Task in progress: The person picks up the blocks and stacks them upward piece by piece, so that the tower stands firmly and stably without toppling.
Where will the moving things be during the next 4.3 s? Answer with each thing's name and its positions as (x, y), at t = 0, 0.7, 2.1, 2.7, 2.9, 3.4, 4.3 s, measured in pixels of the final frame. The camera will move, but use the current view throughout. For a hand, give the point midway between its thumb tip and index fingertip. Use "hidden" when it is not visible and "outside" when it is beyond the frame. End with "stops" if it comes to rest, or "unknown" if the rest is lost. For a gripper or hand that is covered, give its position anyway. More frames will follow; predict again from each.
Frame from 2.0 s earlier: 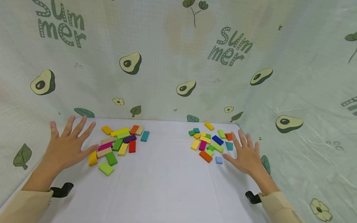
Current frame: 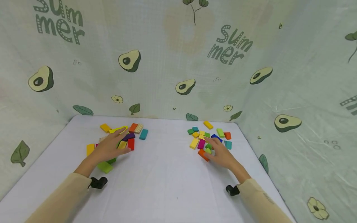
red block: (131, 144) (131, 144) (141, 155) (151, 158) (154, 158) stops
orange block: (203, 155) (203, 154) (193, 158) (178, 159) (173, 159) (166, 159) (162, 158)
left hand: (129, 140) (133, 145) (142, 157) (152, 161) (155, 161) (157, 161) (158, 161)
right hand: (206, 147) (201, 155) (193, 160) (177, 162) (172, 162) (167, 161) (163, 160)

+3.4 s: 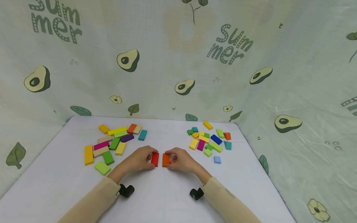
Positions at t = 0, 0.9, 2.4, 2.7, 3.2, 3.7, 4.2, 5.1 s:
pale yellow block: (194, 144) (194, 144) (193, 144) (192, 145) (188, 154) (181, 158) (172, 160) (168, 159)
right hand: (166, 162) (162, 162) (194, 145) (193, 146) (188, 156) (180, 160) (172, 162) (165, 162)

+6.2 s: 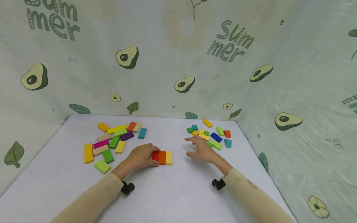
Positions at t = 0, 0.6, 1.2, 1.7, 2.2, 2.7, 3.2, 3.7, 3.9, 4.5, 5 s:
magenta block: (200, 143) (200, 143) (201, 145) (197, 148) (188, 154) (179, 158) (176, 159) stops
right hand: (186, 148) (200, 145) (200, 147) (198, 149) (188, 156) (179, 161) (175, 161) stops

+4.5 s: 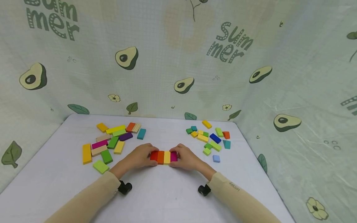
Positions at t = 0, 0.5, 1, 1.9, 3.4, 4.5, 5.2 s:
teal block: (141, 134) (141, 134) (141, 134) (144, 133) (167, 146) (172, 149) (171, 149)
left hand: (158, 160) (157, 159) (156, 153) (142, 135) (166, 147) (170, 149) (169, 149)

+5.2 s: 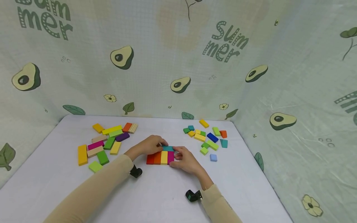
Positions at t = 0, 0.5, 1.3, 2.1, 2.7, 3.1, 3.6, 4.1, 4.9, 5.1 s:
dark purple block: (123, 137) (123, 137) (125, 137) (134, 139) (149, 142) (153, 145) (155, 147) stops
left hand: (166, 149) (145, 138) (124, 139) (135, 140) (151, 144) (156, 146) (156, 148) stops

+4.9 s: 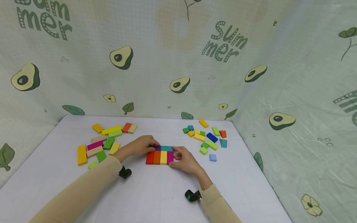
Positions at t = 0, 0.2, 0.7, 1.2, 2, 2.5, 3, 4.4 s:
natural wood block: (133, 128) (133, 128) (133, 128) (133, 128) (136, 131) (137, 139) (139, 144) (165, 167)
left hand: (157, 149) (157, 149) (151, 145) (136, 131) (134, 137) (135, 140) (138, 146) (163, 170)

